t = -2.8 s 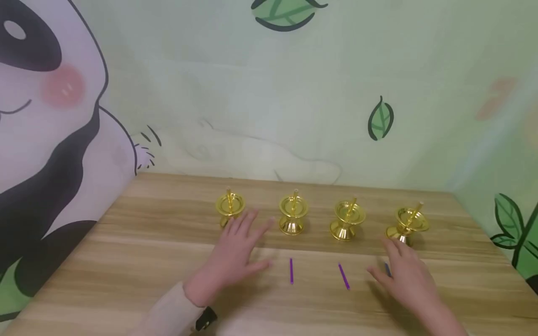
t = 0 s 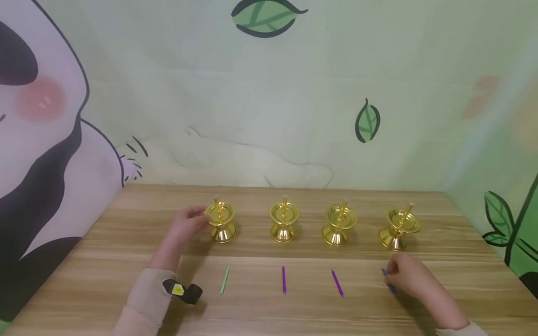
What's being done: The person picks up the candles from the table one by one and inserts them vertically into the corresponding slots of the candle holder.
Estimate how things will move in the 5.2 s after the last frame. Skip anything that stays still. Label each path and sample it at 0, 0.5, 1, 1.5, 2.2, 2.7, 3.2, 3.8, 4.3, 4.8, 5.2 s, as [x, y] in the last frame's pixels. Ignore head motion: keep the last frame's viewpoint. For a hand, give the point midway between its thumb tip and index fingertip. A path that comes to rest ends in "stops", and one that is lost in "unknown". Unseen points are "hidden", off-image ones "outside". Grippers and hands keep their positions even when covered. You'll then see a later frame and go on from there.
blue candle: [389, 282] [390, 280] [389, 280] [386, 278] [379, 262] [367, 251] [342, 234] [303, 216] [284, 206] [258, 202] [249, 198]
right hand: [374, 266] [378, 268] [378, 272] [374, 272] [367, 256] [354, 242] [330, 225] [296, 209] [277, 203] [252, 197] [244, 190]

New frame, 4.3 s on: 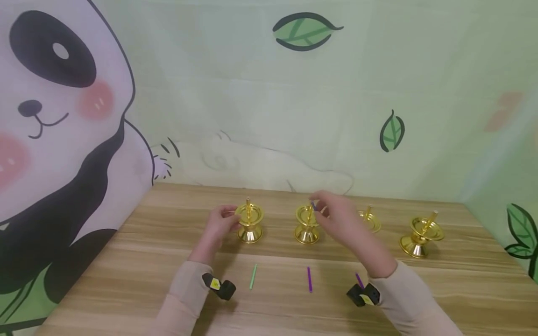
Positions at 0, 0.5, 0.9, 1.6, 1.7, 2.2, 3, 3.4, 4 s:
blue candle: [315, 207] [291, 203] [282, 198] [265, 192] [263, 191] [250, 188] stops
right hand: [306, 204] [283, 198] [275, 191] [262, 186] [259, 186] [249, 184] stops

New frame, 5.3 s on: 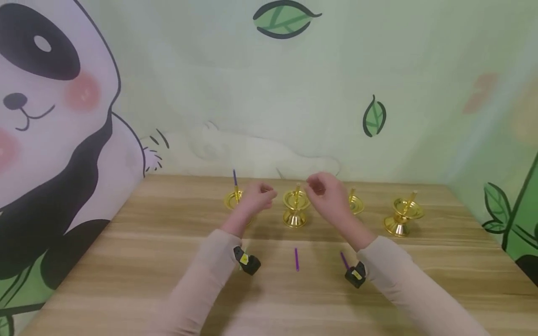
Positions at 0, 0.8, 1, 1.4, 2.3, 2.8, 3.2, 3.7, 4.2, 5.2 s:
purple candle: [345, 261] [345, 261] [345, 261] [346, 260] [342, 257] [327, 230] [319, 204] [310, 182] [303, 176] [302, 177]
left hand: [272, 190] [281, 195] [281, 196] [282, 197] stops
right hand: [301, 185] [331, 235] [335, 246] [338, 257] [335, 254] [320, 228] [313, 203] [306, 182] [299, 175] [298, 176]

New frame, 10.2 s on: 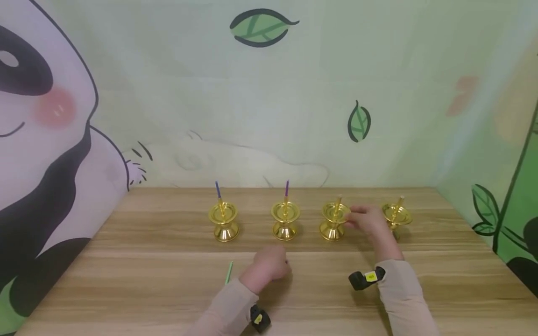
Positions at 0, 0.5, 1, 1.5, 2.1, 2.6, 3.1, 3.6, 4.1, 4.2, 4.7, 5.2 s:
purple candle: [287, 262] [287, 260] [300, 248] [309, 221] [318, 197] [334, 186] [338, 186] [337, 186] [338, 187] [339, 187] [343, 185] [338, 186]
left hand: [279, 261] [280, 257] [292, 246] [305, 215] [314, 193] [329, 183] [330, 182] [330, 183] stops

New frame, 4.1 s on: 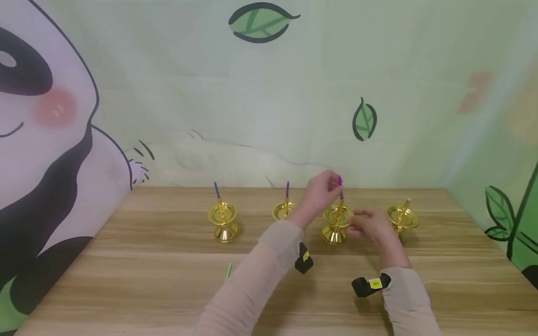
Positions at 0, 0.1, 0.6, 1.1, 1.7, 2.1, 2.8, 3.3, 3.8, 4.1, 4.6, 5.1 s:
left hand: [334, 184] [334, 185] [338, 186] [334, 187] [327, 188] [318, 195] [282, 206] [254, 218] [242, 235] [237, 247] [231, 263] [225, 271]
right hand: [341, 212] [341, 211] [341, 211] [339, 210] [344, 210] [357, 208] [385, 206] [394, 209] [403, 208] [404, 211] [402, 216] [399, 215]

